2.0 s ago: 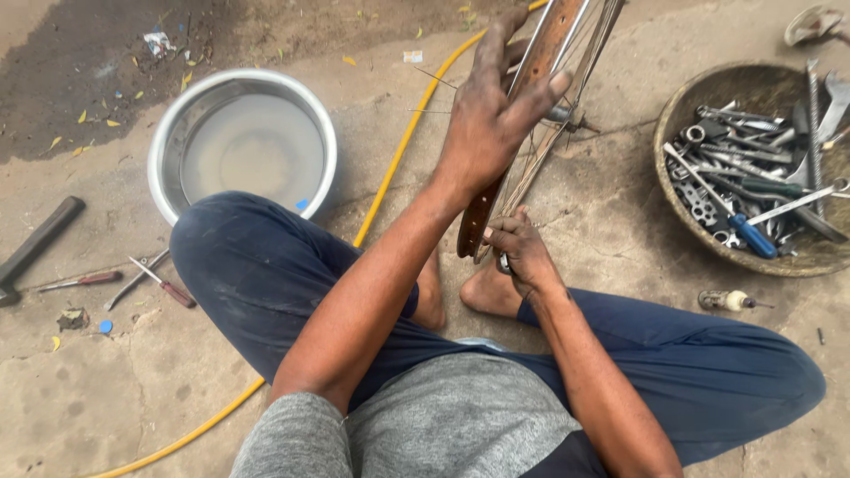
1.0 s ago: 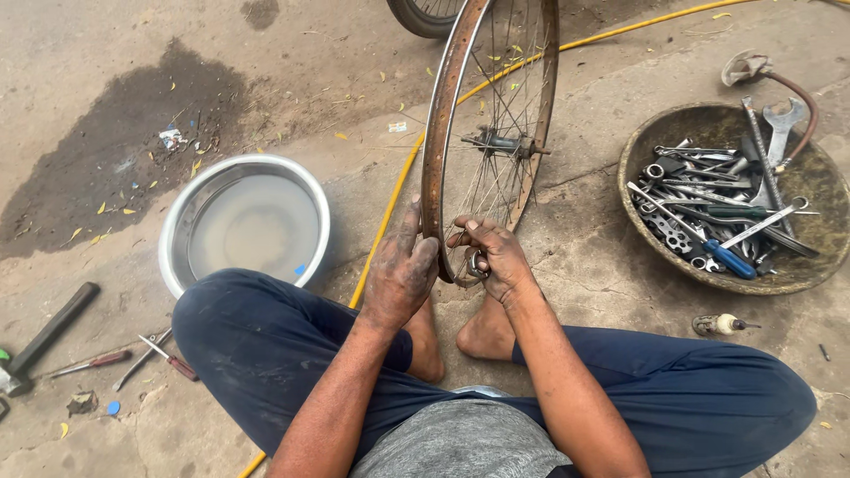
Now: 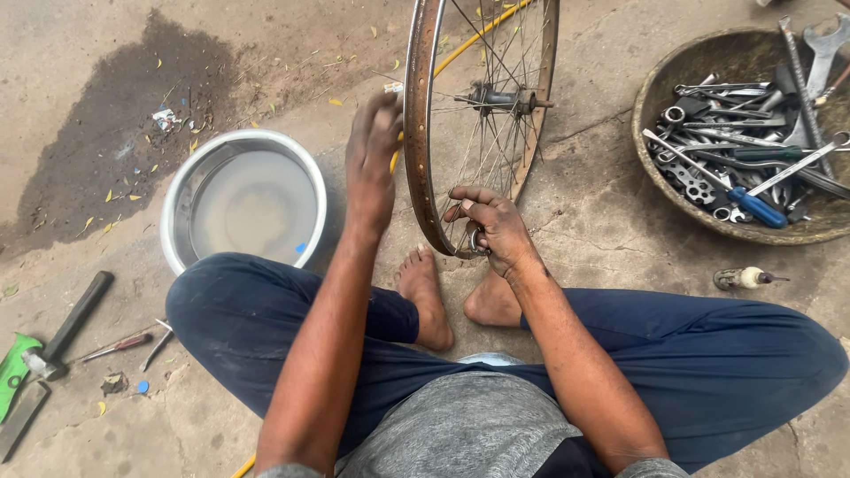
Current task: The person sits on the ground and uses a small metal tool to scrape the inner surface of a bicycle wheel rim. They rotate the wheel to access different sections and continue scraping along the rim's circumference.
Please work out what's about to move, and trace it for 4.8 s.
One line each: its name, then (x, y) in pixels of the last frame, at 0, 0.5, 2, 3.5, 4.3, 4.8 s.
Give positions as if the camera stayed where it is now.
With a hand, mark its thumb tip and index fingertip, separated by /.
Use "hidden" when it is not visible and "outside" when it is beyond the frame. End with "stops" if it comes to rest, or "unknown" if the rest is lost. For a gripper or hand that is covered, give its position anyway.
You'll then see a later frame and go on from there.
rusty spoked bicycle wheel: (491, 97) (493, 116) (490, 113) (496, 124) (495, 124) (488, 130)
small round metal spoke wrench: (478, 240) (473, 265) (483, 257) (436, 265) (440, 261) (436, 274)
left hand: (390, 129)/(393, 107) (422, 150)/(391, 98) (427, 176)/(392, 118) (447, 187)/(412, 128) (449, 188)/(412, 127) (445, 182)/(405, 128)
right hand: (465, 207)/(453, 196) (441, 236)/(432, 228) (487, 251)/(478, 245) (445, 260)/(434, 252) (446, 260)/(436, 249) (438, 264)/(454, 272)

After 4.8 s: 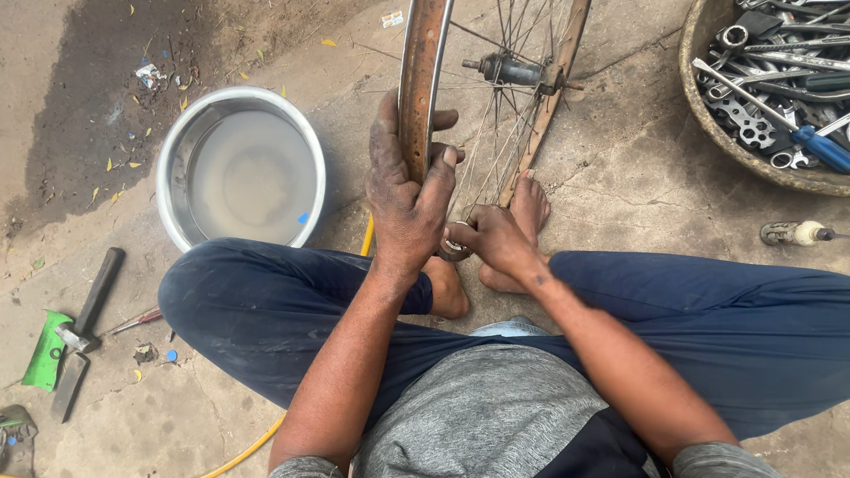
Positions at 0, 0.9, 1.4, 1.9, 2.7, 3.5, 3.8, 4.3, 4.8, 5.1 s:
rusty spoked bicycle wheel: (505, 70) (496, 58) (494, 59) (497, 54) (508, 45) (514, 39) (514, 45) (504, 57) stops
small round metal spoke wrench: (454, 240) (460, 236) (456, 236) (457, 242) (465, 234) (482, 232) (478, 237) (469, 241) stops
left hand: (453, 154)/(397, 89) (448, 158)/(389, 89) (449, 162)/(386, 92) (450, 162)/(392, 92) (464, 167)/(408, 96) (468, 156)/(419, 90) (465, 157)/(412, 95) (461, 170)/(423, 111) (443, 172)/(442, 129) (444, 170)/(448, 129)
right hand: (455, 230)/(474, 236) (460, 227)/(452, 228) (463, 232)/(464, 228) (459, 227)/(473, 241) (467, 215)/(469, 228) (482, 210)/(500, 206) (472, 222)/(476, 228) (462, 225)/(474, 233) (456, 236)/(456, 239) (462, 231)/(461, 234)

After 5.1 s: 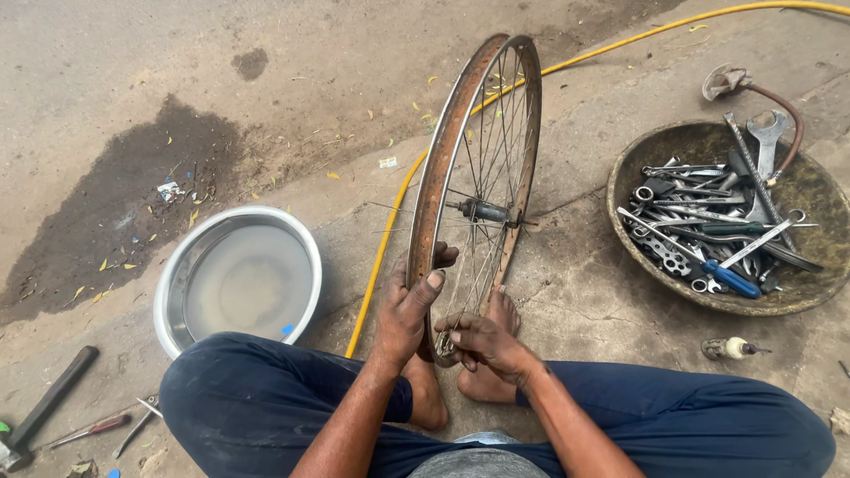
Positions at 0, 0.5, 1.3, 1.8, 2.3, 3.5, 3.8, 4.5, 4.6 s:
right hand: (442, 336)/(440, 340) (436, 336)/(444, 342) (442, 335)/(438, 339) (435, 334)/(443, 346) (431, 338)/(431, 347) (439, 336)/(447, 346) (439, 339)/(440, 347) (444, 337)/(445, 345) (446, 337)/(461, 355)

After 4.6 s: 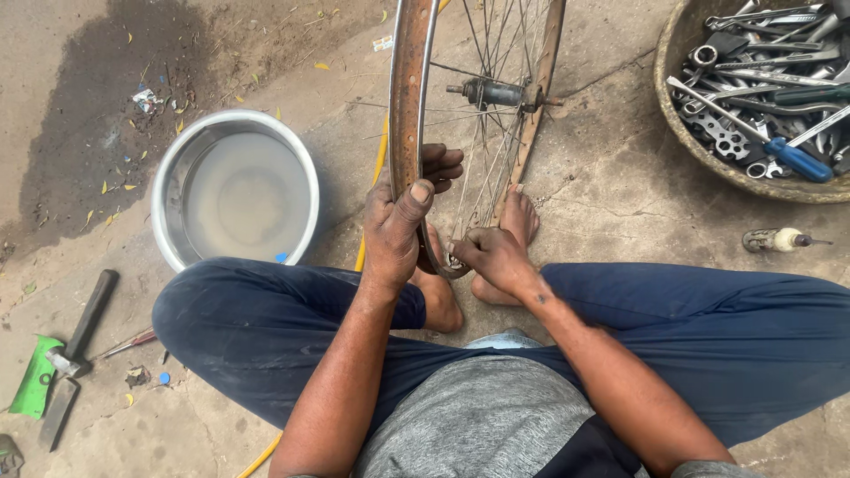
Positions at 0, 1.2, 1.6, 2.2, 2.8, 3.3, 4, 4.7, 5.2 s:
rusty spoked bicycle wheel: (486, 92) (487, 88) (485, 86) (496, 90) (534, 68) (531, 63) (562, 64) (496, 76) (473, 77)
small round metal spoke wrench: (454, 256) (454, 253) (459, 249) (473, 244) (481, 226) (478, 225) (477, 209) (478, 236) (434, 236)
left hand: (426, 186)/(442, 147) (425, 187)/(441, 148) (420, 186)/(438, 148) (448, 200)/(423, 138) (452, 254)/(450, 236) (439, 248)/(436, 238) (467, 237)/(406, 162) (403, 199)/(371, 148) (389, 214)/(358, 165)
right hand: (455, 243)/(473, 259) (450, 248)/(471, 263) (456, 246)/(451, 248) (463, 233)/(457, 231) (477, 203)/(473, 211) (471, 202)/(468, 209) (475, 190)/(478, 195) (472, 226)/(462, 222) (428, 235)/(424, 228)

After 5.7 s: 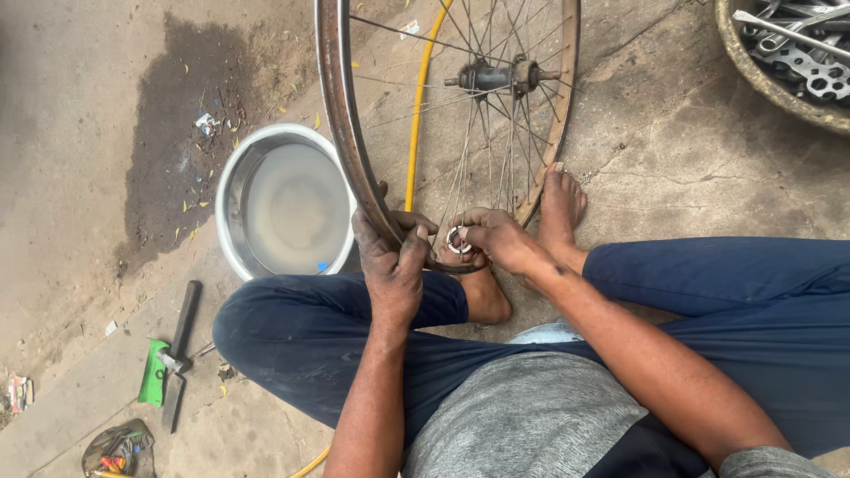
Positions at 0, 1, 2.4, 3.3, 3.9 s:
rusty spoked bicycle wheel: (471, 77) (474, 79) outside (515, 61) (512, 65)
small round metal spoke wrench: (458, 240) (469, 239) hidden (554, 220) (520, 220)
left hand: (422, 228)/(381, 187) (423, 224)/(382, 181) outside (426, 181)/(387, 132) (429, 192)/(390, 145)
right hand: (462, 232)/(453, 229) (478, 248)/(467, 238) (520, 201)/(517, 190) (547, 198)/(538, 193) (512, 215)/(499, 206)

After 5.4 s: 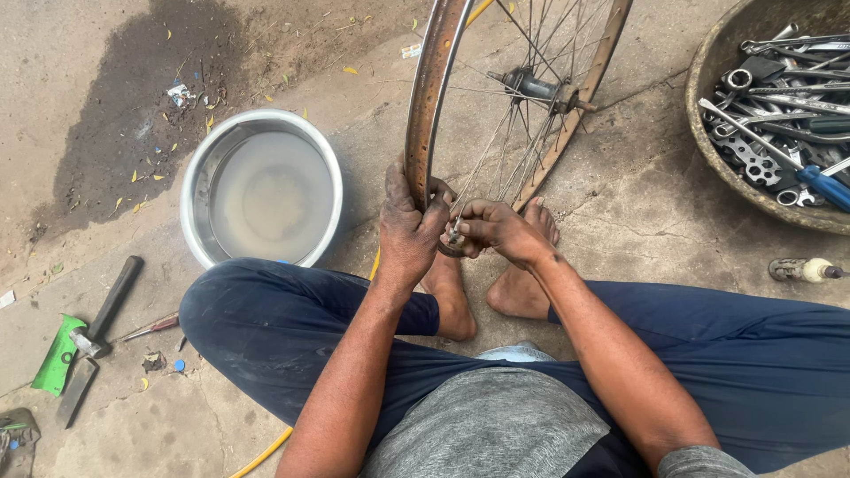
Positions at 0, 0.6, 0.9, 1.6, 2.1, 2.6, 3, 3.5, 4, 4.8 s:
rusty spoked bicycle wheel: (526, 88) (555, 61) (531, 80) (507, 89) (504, 95) (508, 88) (501, 86) (509, 98) (511, 98) (517, 93)
small round metal spoke wrench: (456, 232) (471, 240) (478, 243) (460, 249) (461, 246) (463, 242) (461, 249) (467, 250) (465, 251) (474, 246)
left hand: (441, 197)/(414, 147) (475, 205)/(451, 151) (454, 179)/(467, 170) (391, 188)/(455, 174) (398, 191)/(460, 184) (402, 189)/(463, 185) (392, 188)/(457, 180) (400, 189)/(463, 181) stops
right hand: (455, 224)/(452, 226) (478, 216)/(477, 212) (472, 229)/(471, 241) (456, 236)/(451, 233) (456, 244)/(458, 252) (458, 237)/(450, 224) (460, 236)/(459, 226) (461, 242)/(453, 238) (465, 234)/(458, 223) (462, 238)/(453, 231)

